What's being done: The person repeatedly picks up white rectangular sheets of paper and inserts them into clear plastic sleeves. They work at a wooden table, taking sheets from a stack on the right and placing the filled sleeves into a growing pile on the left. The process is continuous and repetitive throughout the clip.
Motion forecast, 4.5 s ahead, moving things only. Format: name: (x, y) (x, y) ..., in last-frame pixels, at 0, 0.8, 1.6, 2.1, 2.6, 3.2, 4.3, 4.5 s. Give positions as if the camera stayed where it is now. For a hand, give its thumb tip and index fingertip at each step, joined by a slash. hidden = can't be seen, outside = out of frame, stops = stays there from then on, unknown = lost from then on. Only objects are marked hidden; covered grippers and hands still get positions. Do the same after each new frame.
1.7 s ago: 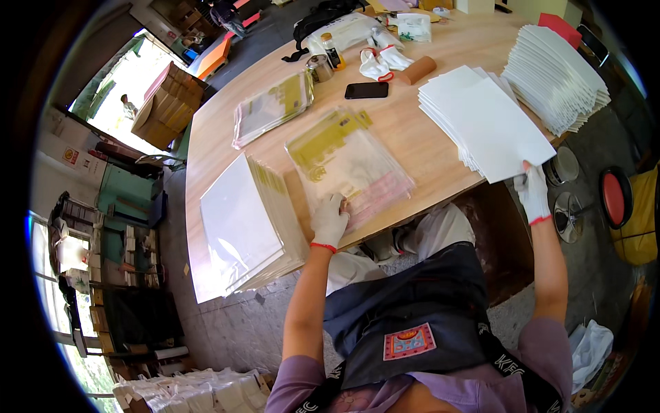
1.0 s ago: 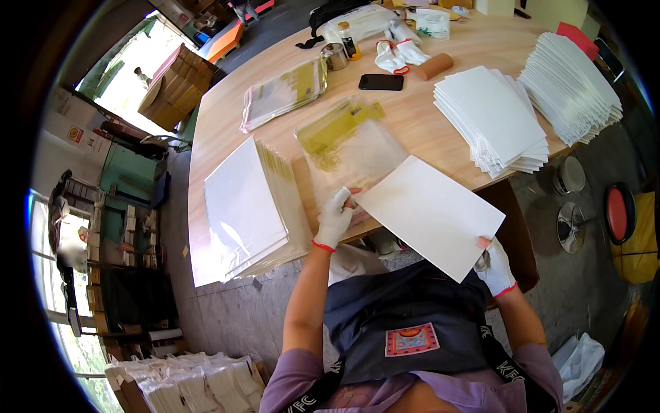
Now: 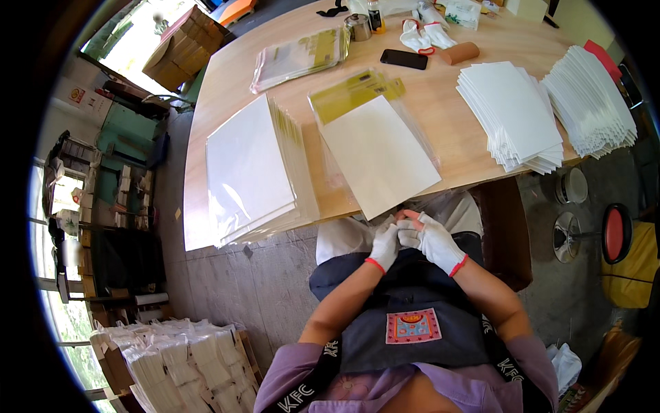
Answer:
white paper sheet: (379, 155) (376, 163) (376, 165) (376, 166) (375, 173) (370, 174) (244, 171) (244, 171)
clear plastic sleeve: (375, 150) (374, 161) (374, 163) (375, 164) (373, 171) (370, 172) (244, 171) (244, 171)
left hand: (392, 221)/(397, 216) (355, 229)/(360, 233) (349, 229)/(353, 229) (350, 231)/(359, 234) (351, 243)/(350, 244) (346, 230)/(342, 226) (231, 257)/(223, 248) (275, 265)/(270, 253)
right hand: (420, 215)/(407, 213) (478, 192)/(478, 192) (386, 235)/(388, 234) (362, 242)/(361, 236) (516, 255)/(518, 249) (427, 203)/(435, 205) (393, 164)/(387, 163) (514, 161)/(511, 158)

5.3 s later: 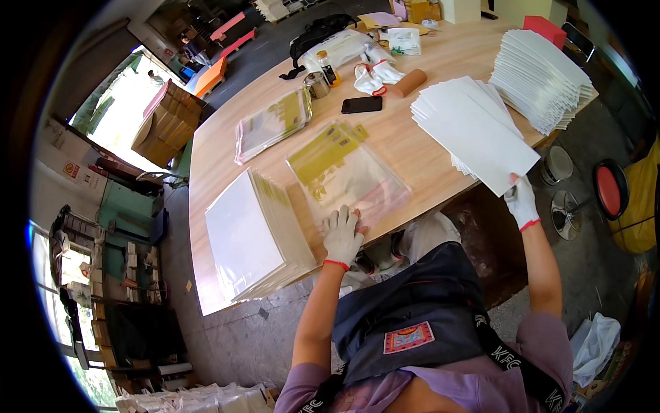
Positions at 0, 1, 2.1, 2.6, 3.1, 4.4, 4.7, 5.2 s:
white paper sheet: (483, 142) (415, 223) (356, 201) (355, 202) (362, 208) (234, 234) (243, 235) (243, 235)
clear plastic sleeve: (348, 181) (338, 184) (352, 197) (353, 201) (360, 207) (234, 234) (243, 235) (243, 235)
left hand: (360, 231)/(356, 215) (339, 224)/(346, 212) (392, 250)/(394, 246) (361, 265)/(368, 266) (357, 277)/(358, 276) (220, 289)/(214, 281) (239, 310)/(228, 304) (358, 264)/(354, 251)
right hand: (511, 172)/(511, 169) (462, 240)/(456, 236) (403, 235)/(392, 233) (372, 266)/(372, 260) (509, 250)/(510, 247) (280, 246)/(290, 254) (340, 222)/(338, 224) (483, 155)/(480, 159)

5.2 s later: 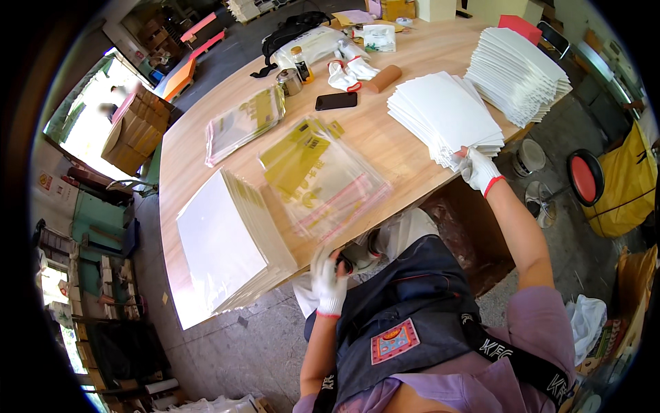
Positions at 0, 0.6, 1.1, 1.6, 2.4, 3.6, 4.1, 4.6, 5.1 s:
white paper sheet: (451, 112) (457, 144) (402, 225) (394, 215) (355, 211) (341, 207) (338, 212) (313, 207) (220, 240)
clear plastic sleeve: (325, 181) (321, 190) (322, 186) (318, 183) (343, 200) (339, 205) (337, 210) (314, 206) (220, 240)
left hand: (340, 264)/(336, 250) (331, 225)/(329, 216) (320, 230)/(321, 220) (318, 231)/(322, 214) (383, 253)/(382, 244) (346, 278)/(346, 280) (339, 273)/(332, 269) (309, 279)/(294, 260) (209, 307)/(194, 300)
right hand: (462, 148)/(459, 152) (485, 176)/(481, 173) (455, 216)/(442, 208) (447, 221)/(437, 214) (402, 235)/(394, 235) (482, 231)/(486, 227) (399, 226)/(404, 218) (384, 232)/(386, 236) (276, 247)/(285, 249)

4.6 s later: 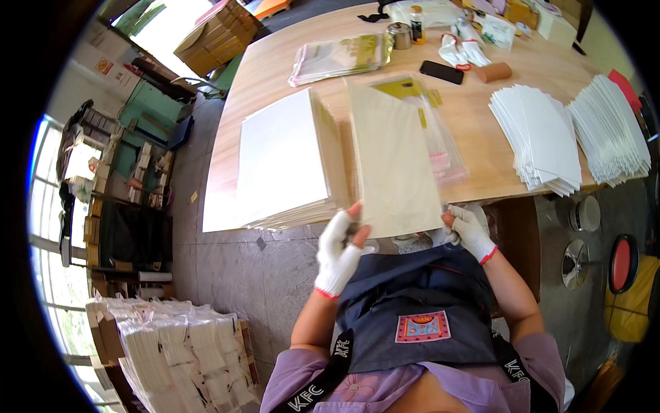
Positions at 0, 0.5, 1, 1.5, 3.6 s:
white paper sheet: (394, 160) (285, 156) stops
white paper sheet: (540, 132) (540, 132) (544, 134) (544, 149) (427, 182)
clear plastic sleeve: (394, 160) (285, 156) stops
clear plastic sleeve: hidden (406, 147) (406, 147) (408, 141) (420, 172)
left hand: (362, 228)/(355, 203) (243, 219)/(230, 206) (370, 243)/(374, 229) (419, 185)/(418, 165) (428, 231)/(429, 226)
right hand: (445, 214)/(444, 220) (341, 184)/(348, 189) (533, 169)/(543, 163) (542, 207)/(544, 212) (462, 229)/(453, 225)

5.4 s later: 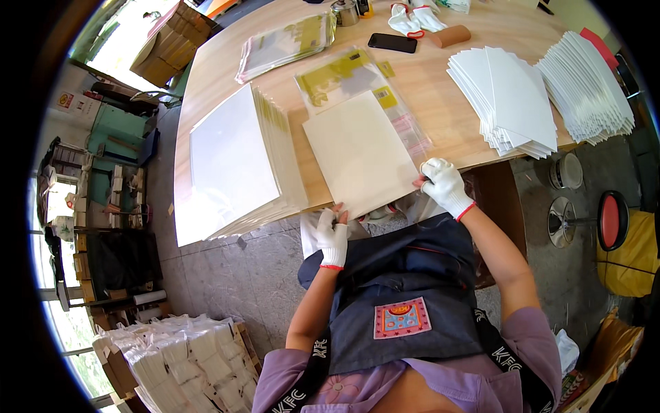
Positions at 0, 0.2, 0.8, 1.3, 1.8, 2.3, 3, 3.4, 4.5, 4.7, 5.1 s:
white paper sheet: (360, 154) (360, 154) (222, 153) (231, 163) stops
white paper sheet: (515, 98) (515, 98) (515, 98) (515, 98) (520, 95) (515, 124) (457, 208) (463, 182) (383, 140) stops
clear plastic sleeve: (360, 153) (360, 153) (222, 153) (231, 163) stops
clear plastic sleeve: hidden hidden (352, 110) (352, 110) (352, 110) (355, 110) (357, 107) (362, 106) (379, 136) stops
left hand: (346, 216)/(341, 213) (338, 210)/(330, 204) (191, 228)/(182, 206) (270, 258)/(255, 250) (407, 161)/(409, 141) (400, 153)/(397, 140) (392, 136)/(395, 132) (390, 142)/(399, 135) (394, 208)/(399, 203) (370, 211)/(376, 209) (363, 210)/(371, 213)
right hand: (421, 182)/(426, 177) (427, 170)/(432, 167) (291, 170)/(299, 178) (456, 134)/(462, 131) (501, 126)/(508, 122) (533, 163)/(524, 165) (511, 217)/(500, 214) (505, 217)/(500, 215) (414, 201)/(404, 199) (390, 212)/(389, 208) (382, 216)/(382, 210)

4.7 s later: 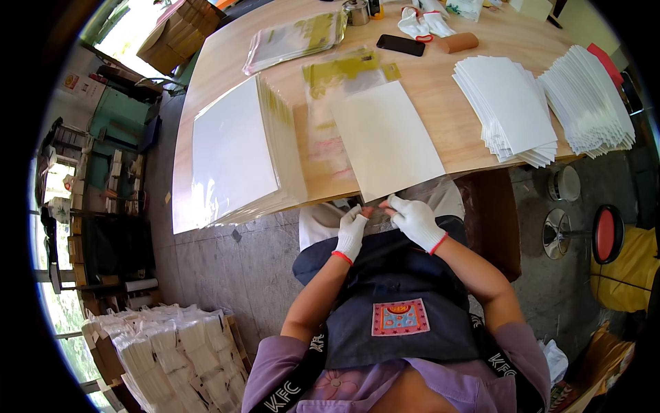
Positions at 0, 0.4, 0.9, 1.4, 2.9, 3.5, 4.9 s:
white paper sheet: (389, 140) (387, 141) (384, 147) (380, 151) (232, 150) stops
white paper sheet: (509, 104) (509, 104) (509, 104) (509, 104) (512, 105) (502, 137) (416, 189)
clear plastic sleeve: (386, 138) (384, 139) (382, 145) (379, 148) (232, 150) stops
clear plastic sleeve: hidden hidden hidden hidden (358, 110) (366, 116) (360, 123)
left hand: (369, 209)/(374, 208) (361, 208)/(369, 211) (358, 214)/(360, 206) (353, 200)/(348, 193) (349, 185)/(352, 170) (361, 164)/(363, 151) (396, 166)/(392, 157)
right hand: (388, 211)/(388, 206) (380, 214)/(381, 209) (485, 235)/(489, 232) (439, 177)/(442, 184) (522, 148)/(522, 153) (538, 177)/(536, 169) (463, 229)/(450, 221)

